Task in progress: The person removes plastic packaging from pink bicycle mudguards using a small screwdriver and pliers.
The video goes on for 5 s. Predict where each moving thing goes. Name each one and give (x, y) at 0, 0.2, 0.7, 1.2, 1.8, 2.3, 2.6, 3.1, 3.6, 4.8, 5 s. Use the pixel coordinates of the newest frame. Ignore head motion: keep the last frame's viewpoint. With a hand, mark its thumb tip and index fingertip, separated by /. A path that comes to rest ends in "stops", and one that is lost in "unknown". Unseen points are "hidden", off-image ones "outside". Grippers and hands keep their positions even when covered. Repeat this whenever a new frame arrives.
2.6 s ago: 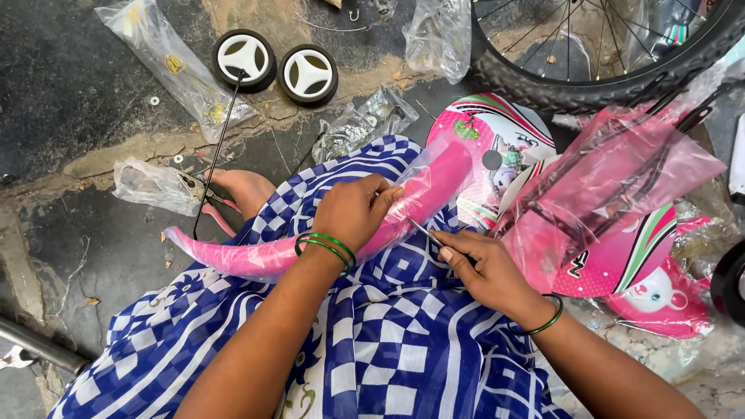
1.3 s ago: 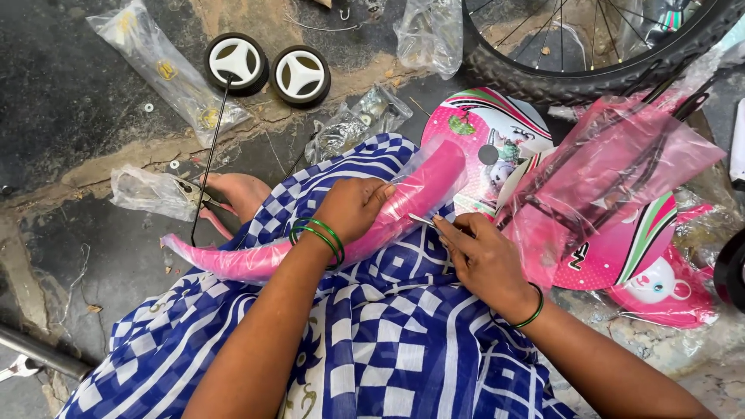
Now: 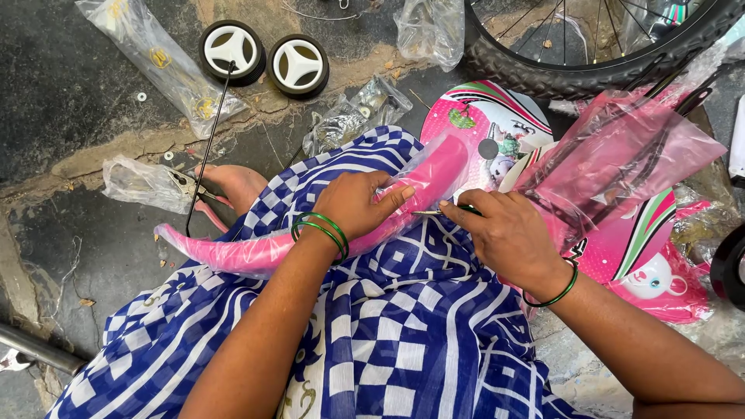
pink mudguard in plastic wrap with wire stays: (338, 234) (336, 235) (336, 237) (340, 234) (340, 234) (338, 235) (340, 238) (340, 242) (339, 237) (334, 216) (311, 203)
small green-handled screwdriver: (456, 211) (450, 214) (444, 232) (446, 235) (455, 222) (438, 240) (432, 244) (432, 245) (465, 244) (437, 205) (390, 202)
left hand: (413, 195)/(389, 186) (410, 200)/(387, 191) (408, 198)/(379, 194) (410, 194)/(374, 196) (410, 197)/(380, 195) (410, 197)/(382, 196) (409, 197)/(373, 200) (409, 202)/(385, 198) (401, 202)/(390, 173) (389, 223)/(356, 184) (355, 194)/(318, 189)
right hand: (476, 228)/(441, 206) (473, 233)/(437, 209) (453, 238)/(430, 225) (438, 236)/(437, 220) (449, 231)/(437, 213) (431, 244)/(420, 251) (419, 244)/(413, 240) (423, 244)/(419, 230) (453, 240)/(452, 232) (410, 193)/(414, 183) (367, 181)/(375, 179)

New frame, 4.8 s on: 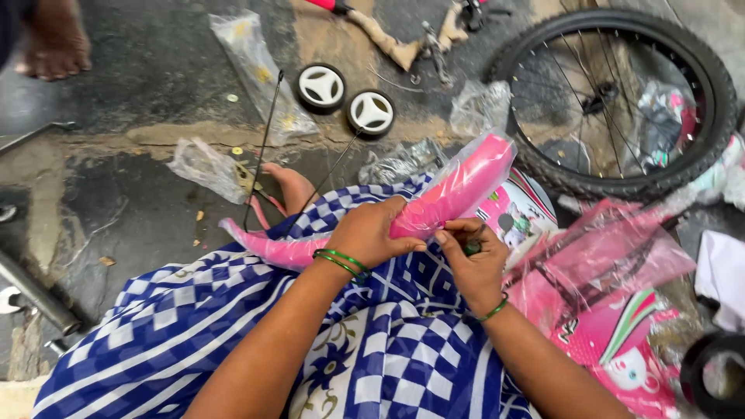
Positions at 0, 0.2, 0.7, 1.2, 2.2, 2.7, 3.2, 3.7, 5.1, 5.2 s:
pink mudguard in plastic wrap with wire stays: (375, 235) (363, 218) (381, 180) (410, 212) (174, 173) (169, 170) (214, 189) (374, 221) (365, 226) (365, 226)
small green-handled screwdriver: (468, 244) (436, 229) (418, 219) (55, 363) outside outside outside hidden hidden hidden
pink-handled pliers: (256, 192) (256, 192) (256, 192) (256, 192) hidden hidden (415, 93) (500, 247) (489, 277) (493, 272)
left hand: (423, 250)/(401, 214) (405, 218)/(370, 209) (409, 182)/(386, 178) (406, 220)/(390, 210) (159, 165)/(182, 165) (162, 184)/(186, 183) (211, 188)/(233, 184) (438, 216)/(403, 212) (418, 239)/(406, 188) (419, 239)/(407, 189)
right hand: (442, 233)/(448, 226) (414, 212)/(422, 212) (411, 182)/(415, 182) (46, 371)/(20, 334) (260, 215)/(250, 208) (268, 188)/(265, 181) (427, 152)/(418, 115) (526, 324)/(509, 317) (503, 349)/(474, 320) (510, 340)/(486, 277)

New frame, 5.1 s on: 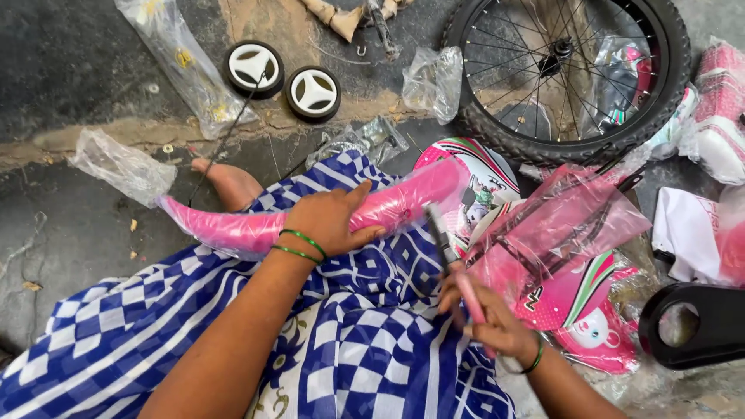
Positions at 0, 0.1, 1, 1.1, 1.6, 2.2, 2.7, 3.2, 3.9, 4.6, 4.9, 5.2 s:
pink mudguard in plastic wrap with wire stays: (326, 225) (325, 224) (317, 227) (320, 227) (316, 229) (314, 238) (313, 233) (314, 227) (316, 228) (314, 228) (317, 225) (324, 227)
pink-handled pliers: (454, 265) (457, 260) (466, 227) (470, 225) (462, 214) (460, 227) (457, 246) (435, 272) (425, 263) (441, 248) (447, 233) (432, 242)
left hand: (381, 234)/(366, 181) (382, 233)/(367, 182) (383, 246)/(368, 195) (385, 245)/(368, 199) (382, 248)/(371, 197) (375, 260)/(374, 205) (373, 253)/(367, 204) (376, 248)/(362, 206) (378, 236)/(356, 200) (379, 227)/(352, 195) (378, 224)/(349, 197) (379, 220)/(348, 195)
right hand: (470, 336)/(442, 309) (477, 325)/(451, 266) (538, 248)/(503, 258) (546, 253)/(510, 259) (547, 229)/(511, 239) (528, 248)/(499, 256) (497, 274)/(500, 270) (449, 315)/(453, 312) (446, 325)/(428, 289) (467, 304)/(443, 282) (474, 278)/(453, 266) (429, 279)/(430, 272)

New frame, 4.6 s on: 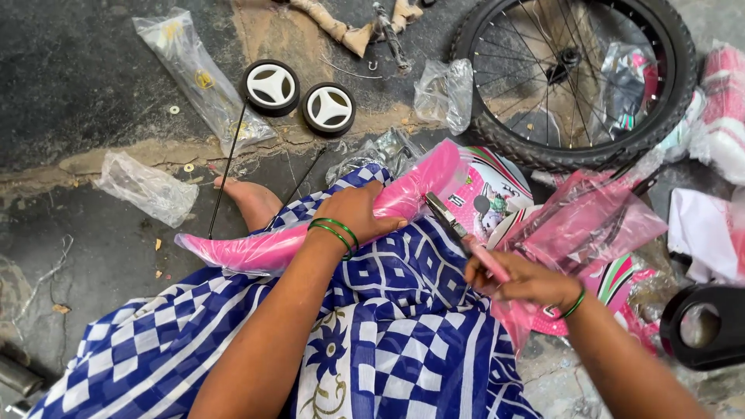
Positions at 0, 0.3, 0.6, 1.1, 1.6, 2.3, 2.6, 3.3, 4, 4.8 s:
pink mudguard in plastic wrap with wire stays: (340, 230) (343, 228) (349, 229) (350, 225) (350, 222) (306, 207) (266, 240) (211, 243) (205, 239) (196, 240)
pink-handled pliers: (468, 241) (469, 227) (453, 238) (450, 234) (452, 233) (405, 220) (376, 236) (341, 239) (313, 220) (293, 224)
left hand: (404, 226)/(375, 196) (402, 223)/(371, 199) (403, 219)/(371, 197) (400, 215)/(369, 194) (401, 204)/(368, 193) (316, 246)/(302, 223) (276, 275)/(270, 241) (228, 272)/(216, 247) (223, 271)/(209, 250) (218, 267)/(205, 248)
right hand: (495, 296)/(469, 276) (500, 270)/(478, 260) (455, 274)/(455, 268) (448, 262)/(461, 261) (461, 262)/(453, 247) (449, 258)/(419, 227) (432, 264)/(383, 240) (402, 256)/(347, 250) (372, 247)/(326, 235) (343, 249)/(303, 224)

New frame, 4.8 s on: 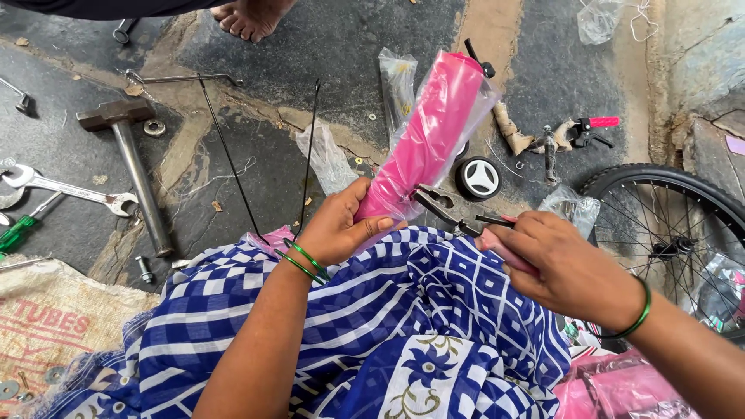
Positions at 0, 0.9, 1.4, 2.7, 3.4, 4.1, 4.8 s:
pink mudguard in plastic wrap with wire stays: (390, 194) (391, 193) (393, 196) (394, 200) (422, 231) (424, 236) (427, 241)
pink-handled pliers: (477, 228) (474, 227) (472, 223) (504, 231) (606, 165) (573, 172) (574, 179)
left hand: (396, 223)/(385, 204) (392, 220)/(388, 201) (397, 223)/(389, 206) (390, 215)/(397, 193) (419, 251)/(421, 235) (433, 252)/(402, 237) (440, 257)/(414, 238)
right hand: (507, 270)/(488, 232) (494, 269)/(479, 240) (498, 270)/(483, 234) (492, 239)/(498, 232) (552, 185)/(575, 183) (538, 199)/(548, 194) (545, 202)/(555, 191)

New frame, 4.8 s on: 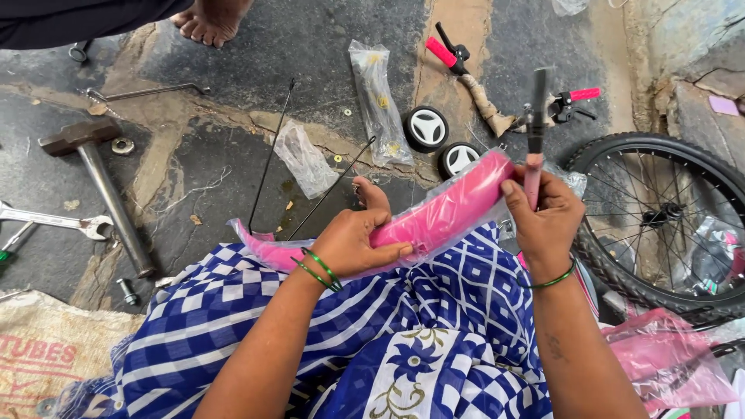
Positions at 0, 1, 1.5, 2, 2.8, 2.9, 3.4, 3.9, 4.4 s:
pink mudguard in plastic wrap with wire stays: (393, 236) (389, 243) (373, 234) (381, 231) (392, 237) (389, 238) (398, 233) (395, 228) (397, 224)
pink-handled pliers: (534, 157) (549, 160) (464, 337) (452, 319) (446, 321) (443, 321) (442, 321) (441, 317) (435, 320)
left hand: (407, 252)/(381, 235) (408, 261)/(400, 245) (381, 258)/(381, 245) (382, 260)/(383, 246) (388, 270)/(386, 261) (388, 266)/(387, 259) (444, 242)/(416, 227) (441, 219)/(421, 217) (441, 217)/(422, 213)
right hand: (508, 184)/(518, 171) (521, 185)/(522, 177) (513, 387)/(473, 362) (517, 364)/(464, 339) (489, 338)/(457, 344) (485, 338)/(455, 343) (478, 341)/(413, 335) (457, 355)/(421, 336) (440, 370)/(416, 333)

